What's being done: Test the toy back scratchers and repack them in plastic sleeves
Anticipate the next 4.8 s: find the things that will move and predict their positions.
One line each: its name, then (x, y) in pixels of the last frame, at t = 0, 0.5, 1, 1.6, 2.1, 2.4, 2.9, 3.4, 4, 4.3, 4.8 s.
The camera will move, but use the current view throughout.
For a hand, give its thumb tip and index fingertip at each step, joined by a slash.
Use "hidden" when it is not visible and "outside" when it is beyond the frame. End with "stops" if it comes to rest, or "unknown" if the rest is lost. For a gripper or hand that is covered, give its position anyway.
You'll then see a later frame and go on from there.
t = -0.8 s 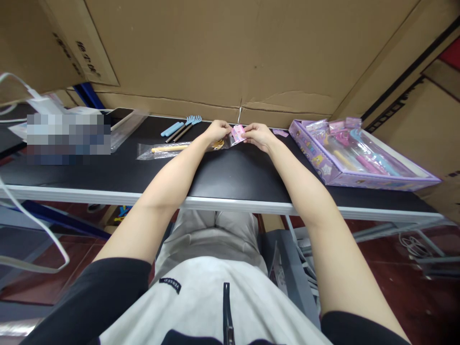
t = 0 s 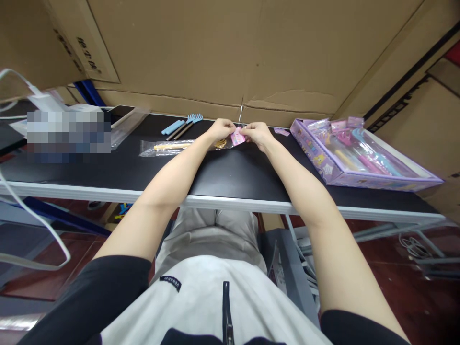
yellow back scratcher in clear sleeve with pink header: (191, 145) (197, 144) (198, 144) (198, 143) (208, 142) (215, 144) (214, 134) (206, 116) (202, 116) (203, 116) (218, 124)
left hand: (235, 130)/(234, 131) (237, 148)/(235, 136) (239, 146)/(239, 136) (238, 143)/(238, 132) (227, 141)/(226, 138) (218, 143)/(220, 142) (221, 126)/(220, 124) (207, 109)/(201, 106) (193, 103)/(189, 103) (191, 109)/(189, 106) (210, 111)/(206, 108)
right hand: (237, 134)/(242, 132) (241, 131)/(248, 129) (242, 133)/(248, 130) (245, 125)/(247, 131) (250, 129)/(249, 131) (249, 123)/(248, 126) (251, 110)/(251, 113) (216, 140)/(225, 131) (222, 136)/(234, 135) (224, 133)/(237, 134) (225, 140)/(220, 121)

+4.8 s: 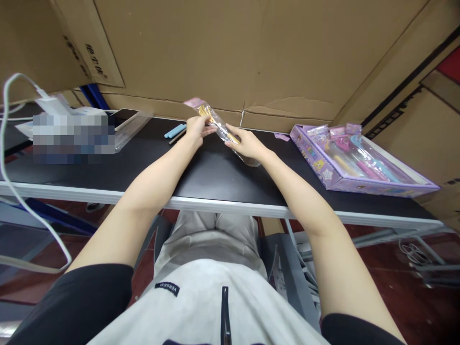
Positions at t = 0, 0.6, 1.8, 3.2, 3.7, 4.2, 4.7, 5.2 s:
yellow back scratcher in clear sleeve with pink header: (221, 129) (302, 113) (337, 156) (334, 158) stops
blue back scratcher claw on telescopic metal rod: (180, 137) (180, 137) (180, 137) (191, 128) (198, 132) (225, 142) stops
left hand: (213, 116)/(209, 113) (214, 120)/(211, 118) (206, 139)/(207, 142) (187, 137)/(185, 136) (191, 140)/(190, 138) (211, 146)/(209, 147) (215, 152)/(213, 153) (213, 141)/(211, 142)
right hand: (226, 144)/(221, 126) (306, 128)/(304, 113) (331, 154)/(339, 152) (244, 147)/(238, 149) (242, 147)/(237, 148) (236, 150)/(230, 140) (234, 150)/(227, 143) (231, 149)/(224, 140)

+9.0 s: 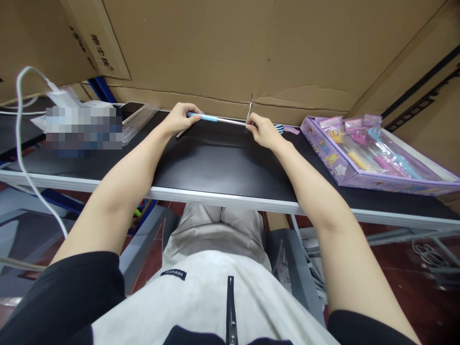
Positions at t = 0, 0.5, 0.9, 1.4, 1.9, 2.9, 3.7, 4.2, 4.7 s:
blue back scratcher claw on telescopic metal rod: (247, 124) (248, 127) (250, 128) (250, 129) (247, 123) (247, 126) (238, 128) stops
light blue handle grip: (205, 117) (217, 124) (224, 126) (226, 128) (222, 120) (235, 138) stops
left hand: (201, 120)/(202, 117) (211, 124)/(211, 125) (217, 126)/(217, 128) (220, 128)/(220, 130) (215, 122)/(216, 122) (233, 143)/(232, 149) (233, 136)/(228, 140) (221, 138)/(218, 141) (220, 138)/(219, 140)
right hand: (244, 125)/(242, 126) (237, 128)/(239, 130) (239, 128)/(237, 130) (236, 129)/(236, 131) (241, 125)/(240, 126) (250, 123)/(241, 121) (250, 138)/(243, 137) stops

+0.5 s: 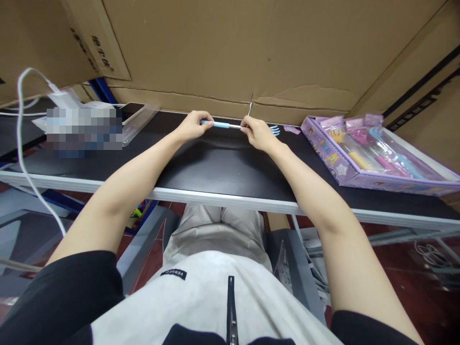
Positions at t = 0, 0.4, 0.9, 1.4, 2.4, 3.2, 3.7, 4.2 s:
blue back scratcher claw on telescopic metal rod: (248, 127) (250, 128) (250, 129) (247, 124) (246, 127) (238, 129) stops
light blue handle grip: (217, 125) (224, 127) (226, 128) (222, 121) (235, 138) stops
left hand: (211, 125)/(210, 126) (217, 127)/(217, 129) (220, 128)/(220, 130) (214, 122)/(216, 123) (233, 143)/(232, 149) (233, 136)/(228, 141) (221, 138)/(218, 142) (220, 138)/(219, 140)
right hand: (237, 128)/(239, 131) (239, 129)/(237, 131) (236, 129)/(236, 131) (241, 125)/(240, 127) (250, 123)/(241, 122) (250, 138)/(243, 138) stops

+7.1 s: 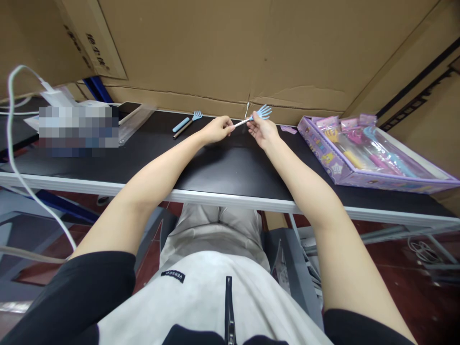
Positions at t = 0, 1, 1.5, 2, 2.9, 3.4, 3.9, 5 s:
blue back scratcher claw on telescopic metal rod: (247, 120) (254, 105) (245, 108) (253, 100) (246, 105) (256, 98) (251, 104) (227, 125)
light blue handle grip: (227, 129) (194, 112) (217, 115) (185, 105) (218, 113) (188, 108) (222, 113) (228, 138)
right hand: (242, 105)/(243, 116) (311, 75)/(293, 100) (254, 88)/(249, 106) (304, 77)/(292, 96) (257, 89)/(253, 103) (307, 90)/(298, 93) (266, 86)/(256, 98) (225, 132)/(226, 129)

